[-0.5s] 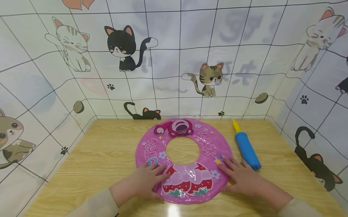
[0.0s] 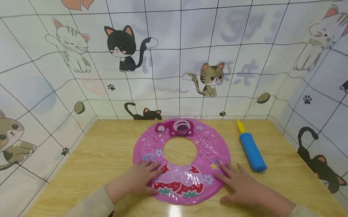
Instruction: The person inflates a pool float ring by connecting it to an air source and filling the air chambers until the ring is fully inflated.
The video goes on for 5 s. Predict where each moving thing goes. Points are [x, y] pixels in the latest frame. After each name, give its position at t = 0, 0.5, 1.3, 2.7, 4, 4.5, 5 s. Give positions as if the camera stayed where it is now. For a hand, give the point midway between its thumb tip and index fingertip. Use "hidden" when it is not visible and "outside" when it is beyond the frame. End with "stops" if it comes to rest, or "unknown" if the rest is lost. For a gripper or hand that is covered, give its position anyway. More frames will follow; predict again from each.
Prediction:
left hand: [163, 181] [157, 176] [172, 186] [167, 182] [198, 176] [199, 180] unknown

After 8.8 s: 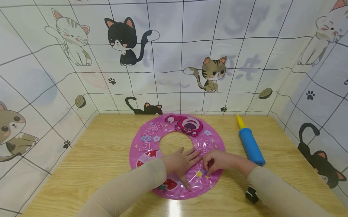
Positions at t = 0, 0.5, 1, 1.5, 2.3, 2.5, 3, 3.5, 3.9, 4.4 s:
right hand: [209, 173] [209, 174] [209, 175] [212, 177] [220, 176] [228, 173] [244, 165] [252, 158] stops

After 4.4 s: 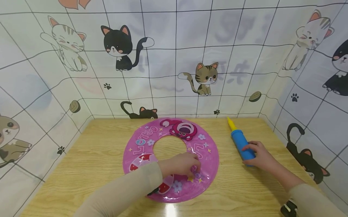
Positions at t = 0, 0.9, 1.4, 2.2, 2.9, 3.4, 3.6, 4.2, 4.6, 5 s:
blue hand pump with yellow nozzle: [242, 145] [240, 145] [241, 145] [246, 152] [253, 167] [250, 178] [245, 180] [240, 180] [238, 177] [237, 172]
right hand: [245, 157] [241, 155] [242, 152] [255, 161] [270, 179] [272, 191] [267, 192] [261, 192] [256, 188] [251, 174]

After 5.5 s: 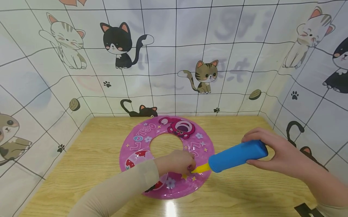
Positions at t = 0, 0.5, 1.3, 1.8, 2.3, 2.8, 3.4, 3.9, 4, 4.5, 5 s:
pink inflatable swim ring: [188, 145] [188, 146] [187, 145] [188, 146] [188, 146] [187, 146] [188, 146] [186, 146] [184, 146] [173, 148] [171, 148]
blue hand pump with yellow nozzle: [231, 158] [225, 156] [219, 155] [224, 157] [232, 164] [233, 169] [233, 169] [233, 170] [231, 170] [219, 170] [216, 171]
left hand: [193, 175] [193, 175] [194, 174] [193, 175] [193, 175] [192, 175] [193, 175] [189, 178] [187, 178] [178, 178] [194, 176]
right hand: [249, 155] [240, 148] [231, 148] [238, 150] [251, 160] [251, 172] [251, 171] [252, 172] [250, 172] [240, 174] [234, 173]

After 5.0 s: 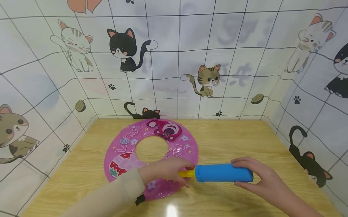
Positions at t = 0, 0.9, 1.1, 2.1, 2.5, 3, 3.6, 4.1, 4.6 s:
blue hand pump with yellow nozzle: [217, 173] [219, 174] [230, 173] [261, 176] [253, 173] [220, 171] [221, 169] [256, 169] [245, 171]
left hand: [195, 178] [204, 181] [201, 184] [194, 181] [194, 181] [194, 181] [195, 180] [192, 178] [189, 179]
right hand: [236, 175] [240, 176] [253, 174] [295, 179] [285, 173] [244, 171] [244, 166] [291, 166] [278, 170]

